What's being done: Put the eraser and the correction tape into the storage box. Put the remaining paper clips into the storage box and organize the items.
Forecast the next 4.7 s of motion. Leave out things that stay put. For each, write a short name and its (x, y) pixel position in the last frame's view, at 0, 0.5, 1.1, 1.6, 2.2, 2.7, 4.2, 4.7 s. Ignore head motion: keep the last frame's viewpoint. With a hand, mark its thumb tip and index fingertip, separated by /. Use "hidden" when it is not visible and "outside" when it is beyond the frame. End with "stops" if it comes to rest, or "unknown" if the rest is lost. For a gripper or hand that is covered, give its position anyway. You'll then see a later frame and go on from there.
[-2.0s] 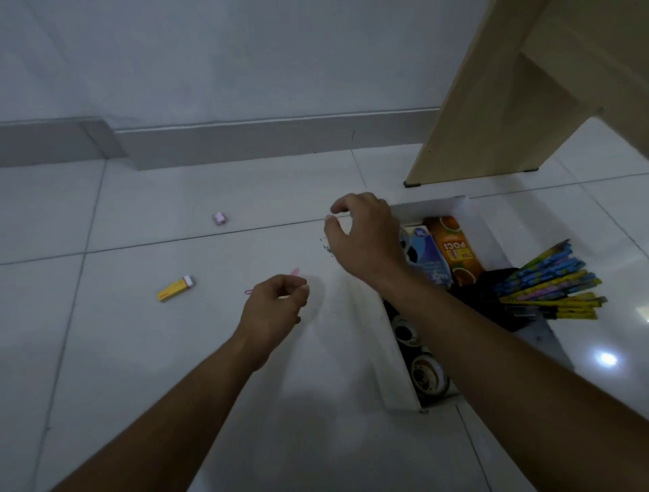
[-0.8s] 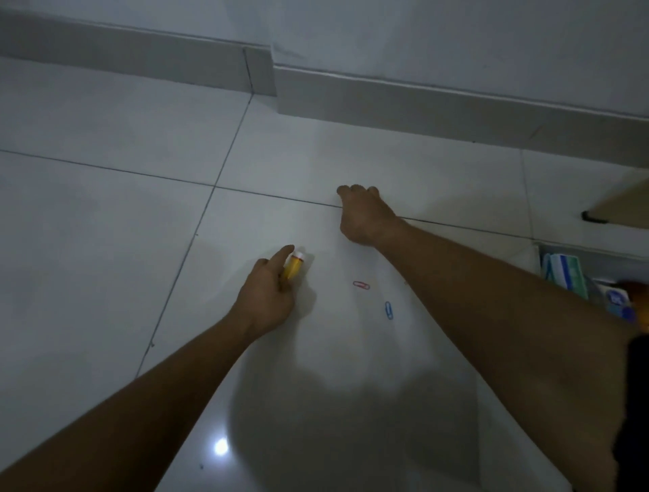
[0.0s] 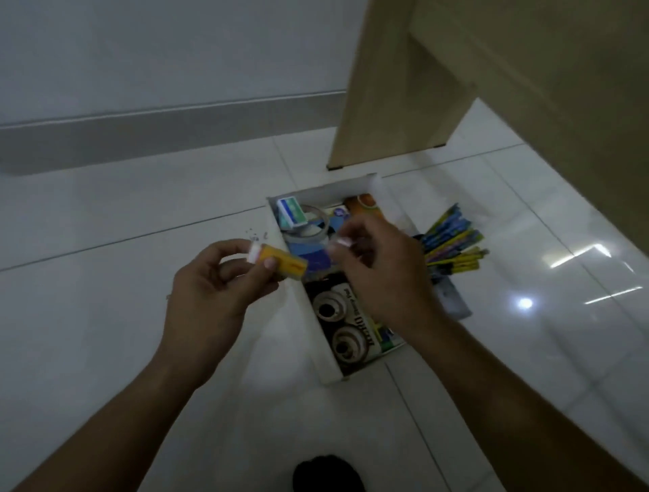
yellow eraser with white tip: (278, 261) (404, 230) hidden hidden hidden (383, 260) stops
small pink eraser: (344, 242) (419, 261) hidden hidden hidden hidden hidden hidden
left hand: (272, 265)/(264, 250) (411, 225)/(400, 228) (427, 257)/(421, 258) (418, 262)/(411, 250) (308, 284)/(312, 270) (219, 324)/(214, 308) (185, 319)/(192, 304) (183, 327)/(185, 312)
right hand: (331, 243)/(337, 243) (429, 253)/(433, 260) (448, 259)/(448, 269) (440, 263)/(441, 268) (364, 264)/(362, 260) (234, 318)/(240, 305) (238, 314)/(229, 304) (239, 320)/(233, 311)

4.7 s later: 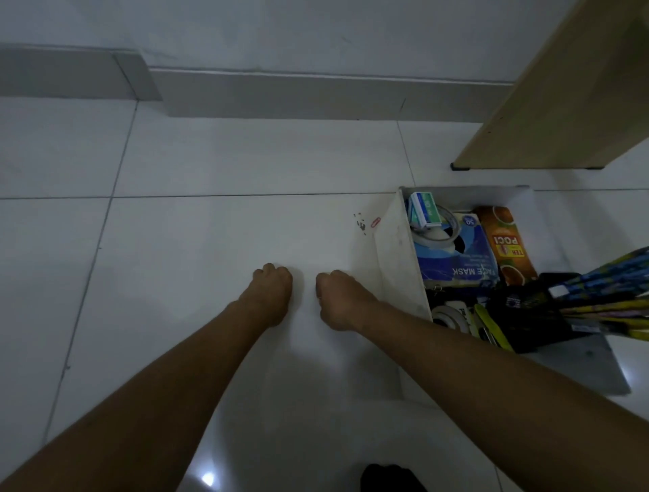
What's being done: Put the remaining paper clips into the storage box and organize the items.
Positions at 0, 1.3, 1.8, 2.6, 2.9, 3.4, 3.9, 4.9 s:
white storage box of stationery: (492, 296) (492, 296) (492, 296) (486, 303) (441, 301) (338, 252) (301, 239) (228, 210)
left hand: (276, 292)/(279, 278) (462, 217)/(459, 211) (438, 244)/(444, 226) (435, 317)/(438, 254) (391, 315)/(388, 266) (265, 263)/(262, 237) (227, 256)/(223, 237) (185, 264)/(168, 238)
right hand: (328, 302)/(323, 291) (469, 223)/(465, 223) (502, 229)/(495, 223) (579, 348)/(573, 330) (526, 346)/(514, 328) (421, 296)/(410, 273) (383, 277)/(375, 250) (282, 259)/(296, 220)

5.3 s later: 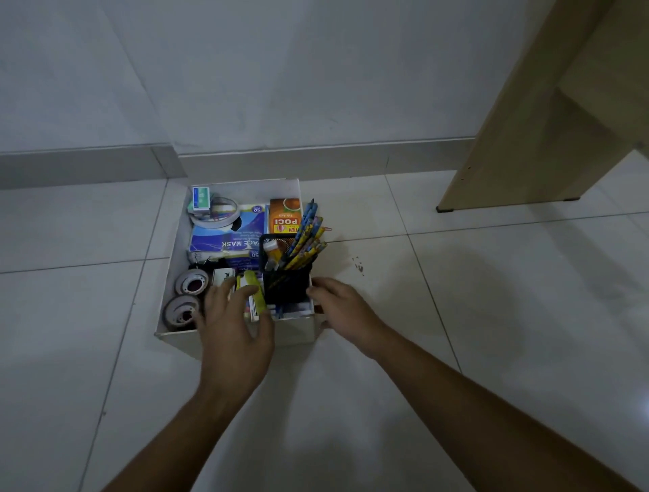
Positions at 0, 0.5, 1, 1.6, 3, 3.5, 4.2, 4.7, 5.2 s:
red paper clip: hidden (327, 228) (327, 228) (326, 228) (264, 310) hidden hidden hidden hidden
white storage box of stationery: (241, 264) (238, 261) (238, 261) (238, 261) (238, 261) (249, 259) (248, 259) (288, 261) (374, 240)
left hand: (267, 312)/(259, 292) (351, 304)/(352, 281) (368, 267)/(343, 234) (362, 271)/(333, 247) (233, 308)/(236, 296) (172, 314)/(164, 289) (167, 307)/(172, 289) (224, 313)/(223, 291) (349, 296)/(326, 259)
right hand: (310, 288)/(302, 289) (350, 279)/(348, 272) (348, 235)/(344, 224) (326, 227)/(329, 228) (274, 306)/(274, 308) (211, 243)/(213, 255) (263, 295)/(255, 291) (357, 293)/(360, 262) (434, 272)/(438, 262)

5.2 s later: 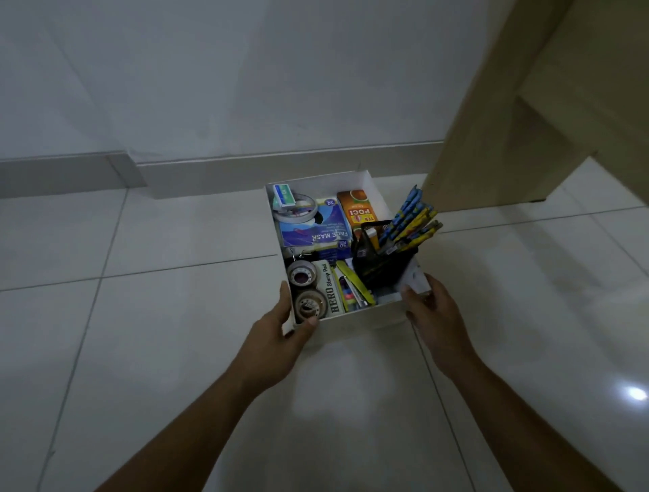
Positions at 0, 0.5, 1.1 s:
white storage box of stationery: (343, 252) (372, 218) (376, 194)
left hand: (314, 315)/(291, 275) (346, 256)/(328, 228) (363, 223)/(347, 210)
right hand: (401, 285)/(406, 273) (421, 250)/(430, 242) (424, 213)/(440, 216)

